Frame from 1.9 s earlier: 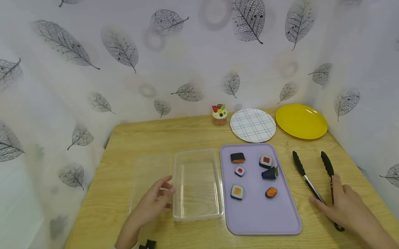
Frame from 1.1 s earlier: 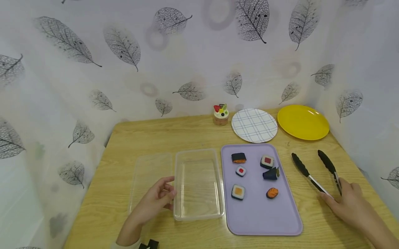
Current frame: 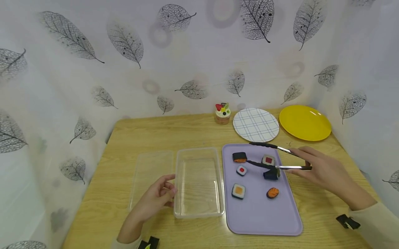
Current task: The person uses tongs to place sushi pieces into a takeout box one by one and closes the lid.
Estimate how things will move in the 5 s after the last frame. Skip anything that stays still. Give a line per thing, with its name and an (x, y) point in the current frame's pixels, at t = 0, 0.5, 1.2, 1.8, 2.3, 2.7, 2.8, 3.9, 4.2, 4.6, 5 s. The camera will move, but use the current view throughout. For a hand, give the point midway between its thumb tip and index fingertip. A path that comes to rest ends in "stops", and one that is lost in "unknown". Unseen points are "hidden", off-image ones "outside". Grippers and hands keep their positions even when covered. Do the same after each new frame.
black and steel tongs: (279, 157) (268, 157) (260, 155) (224, 161) (214, 164) (211, 165) (212, 165) (251, 167) (264, 172) (266, 175) (264, 172)
rectangular seaweed-wrapped orange sushi: (239, 158) (239, 158) (230, 151) (195, 162) (191, 167) stops
right hand: (291, 163) (278, 160) (271, 158) (233, 163) (220, 166) (218, 168) (218, 168) (261, 170) (273, 177) (278, 181) (275, 178)

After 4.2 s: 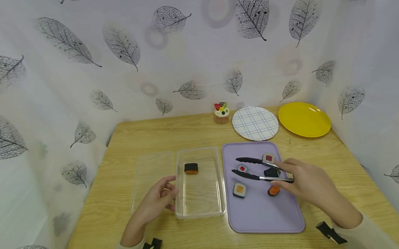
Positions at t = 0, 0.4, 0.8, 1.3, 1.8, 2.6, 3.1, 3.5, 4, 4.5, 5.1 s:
black and steel tongs: (263, 170) (265, 174) (263, 170) (240, 173) (217, 180) (210, 181) (216, 178) (241, 177) (269, 184) (272, 192) (271, 192)
small sushi roll with bright red center: (242, 169) (242, 169) (238, 166) (211, 172) (193, 184) (191, 187) stops
right hand: (273, 175) (278, 179) (275, 176) (250, 176) (226, 181) (219, 183) (226, 179) (251, 180) (280, 191) (283, 199) (282, 198)

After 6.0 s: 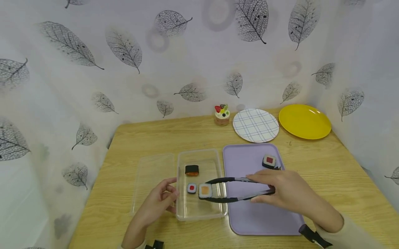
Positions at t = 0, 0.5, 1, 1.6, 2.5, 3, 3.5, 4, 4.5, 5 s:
black and steel tongs: (238, 189) (220, 197) (214, 199) (216, 197) (255, 175) (283, 167) (296, 163) (295, 163) (292, 163) (290, 161)
square sushi roll with yellow-orange center: (205, 191) (192, 206) (190, 210) stops
right hand: (248, 190) (229, 196) (222, 198) (225, 196) (266, 177) (296, 171) (307, 167) (305, 167) (303, 167) (301, 164)

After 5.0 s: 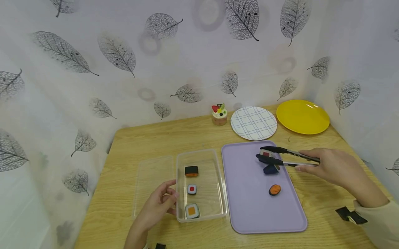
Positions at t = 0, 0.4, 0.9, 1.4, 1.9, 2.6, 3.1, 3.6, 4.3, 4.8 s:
black and steel tongs: (287, 158) (282, 154) (258, 150) (234, 155) (223, 159) (217, 163) (216, 164) (221, 162) (275, 158) (299, 167)
square sushi roll with dark red center: (266, 156) (259, 151) (234, 148) (213, 157) (204, 164) (203, 168) stops
right hand: (299, 161) (292, 157) (270, 154) (245, 157) (231, 161) (225, 165) (223, 166) (229, 163) (285, 162) (312, 171)

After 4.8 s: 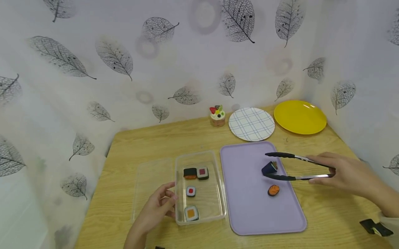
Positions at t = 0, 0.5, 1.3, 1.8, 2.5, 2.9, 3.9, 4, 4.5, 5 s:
black and steel tongs: (297, 167) (297, 169) (287, 165) (263, 165) (228, 175) (223, 176) (217, 181) (217, 181) (217, 179) (225, 169)
cone-shaped sushi hand roll: (269, 168) (269, 168) (260, 163) (235, 166) (206, 181) (202, 185) (202, 190) stops
right hand: (310, 171) (310, 173) (301, 167) (276, 167) (241, 173) (232, 175) (226, 183) (226, 183) (225, 179) (236, 168)

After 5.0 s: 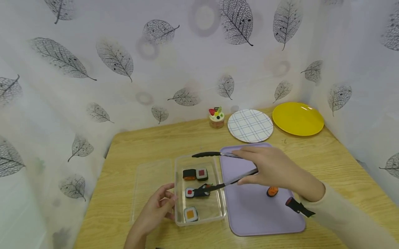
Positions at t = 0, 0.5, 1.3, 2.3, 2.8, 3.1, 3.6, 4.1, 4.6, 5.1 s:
black and steel tongs: (224, 169) (261, 170) (299, 192) (297, 186) (271, 176) (248, 181) (230, 190) (224, 193) (221, 193) (219, 193)
oval orange roe sushi: (272, 191) (272, 191) (272, 191) (264, 183) (239, 178) (216, 189) (203, 203) (200, 206) stops
right hand: (236, 168) (271, 173) (311, 196) (311, 190) (284, 179) (259, 181) (239, 186) (231, 189) (227, 193) (227, 191)

